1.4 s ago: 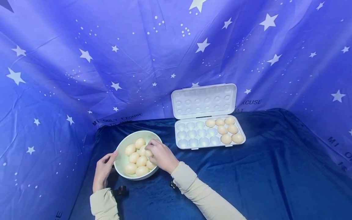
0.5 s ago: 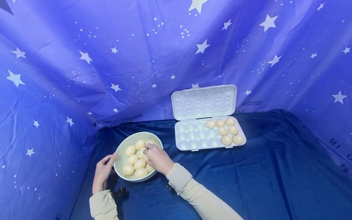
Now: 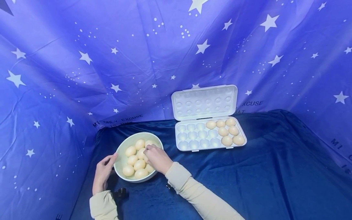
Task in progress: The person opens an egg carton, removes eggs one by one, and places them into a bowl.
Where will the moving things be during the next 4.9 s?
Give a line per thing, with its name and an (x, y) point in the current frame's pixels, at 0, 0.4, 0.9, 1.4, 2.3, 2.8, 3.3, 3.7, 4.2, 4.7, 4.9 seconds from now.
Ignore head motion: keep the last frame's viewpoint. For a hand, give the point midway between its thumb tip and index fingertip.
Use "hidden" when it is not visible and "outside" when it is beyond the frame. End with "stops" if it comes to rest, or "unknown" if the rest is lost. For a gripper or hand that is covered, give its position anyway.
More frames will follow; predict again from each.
pale cream egg: (211, 125) (211, 125) (211, 125) (211, 125) (211, 125) (210, 125) (209, 125) (209, 125) (209, 124) (198, 124) (191, 125)
right hand: (150, 157) (151, 157) (156, 148) (168, 142) (194, 131) (205, 126) (212, 125) (213, 124) (213, 124) (201, 123) (194, 125)

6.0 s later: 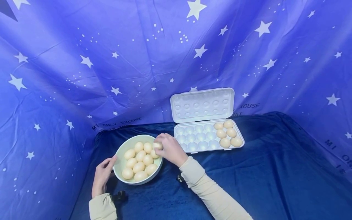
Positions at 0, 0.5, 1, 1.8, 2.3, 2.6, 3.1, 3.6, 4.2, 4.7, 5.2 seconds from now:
pale cream egg: (157, 146) (154, 153) (154, 155) stops
right hand: (159, 147) (156, 155) (157, 156) (157, 155) (173, 144) (183, 139) (196, 137) (208, 137) (218, 137) (226, 138) (227, 140)

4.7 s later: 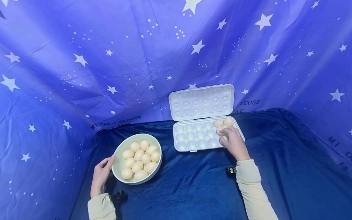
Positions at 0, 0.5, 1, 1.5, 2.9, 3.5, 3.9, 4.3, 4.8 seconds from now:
pale cream egg: (224, 139) (224, 139) (224, 140) (223, 138) (220, 136) (215, 137) (204, 137) (191, 135) (176, 138)
right hand: (226, 136) (227, 138) (226, 138) (225, 137) (222, 135) (217, 137) (205, 136) (191, 135) (177, 138)

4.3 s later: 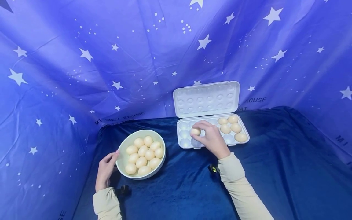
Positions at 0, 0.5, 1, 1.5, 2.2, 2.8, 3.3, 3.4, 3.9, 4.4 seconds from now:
pale cream egg: (195, 132) (181, 135) (169, 140) (158, 147) (153, 151) (150, 153) stops
right hand: (196, 132) (181, 135) (169, 140) (157, 148) (152, 151) (151, 151) (155, 147) (157, 146) (170, 142) (185, 138)

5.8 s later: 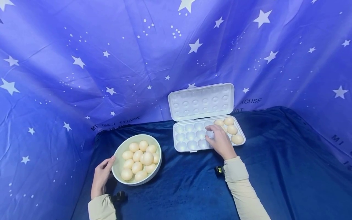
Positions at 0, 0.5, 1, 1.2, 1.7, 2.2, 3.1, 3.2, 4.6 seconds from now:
pale cream egg: (221, 131) (220, 130) (220, 130) (220, 130) (220, 131) (220, 131) (217, 129) (213, 130) (169, 139)
right hand: (211, 133) (218, 129) (224, 129) (224, 129) (224, 130) (223, 129) (219, 129) (216, 130) (170, 140)

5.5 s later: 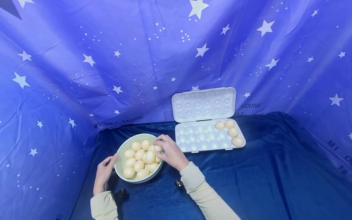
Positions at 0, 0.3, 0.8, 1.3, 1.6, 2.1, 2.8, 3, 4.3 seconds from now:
pale cream egg: (158, 149) (154, 151) (151, 155) stops
right hand: (160, 149) (156, 153) (151, 154) (151, 152) (154, 152) (171, 145) (195, 139) (200, 139) (233, 136)

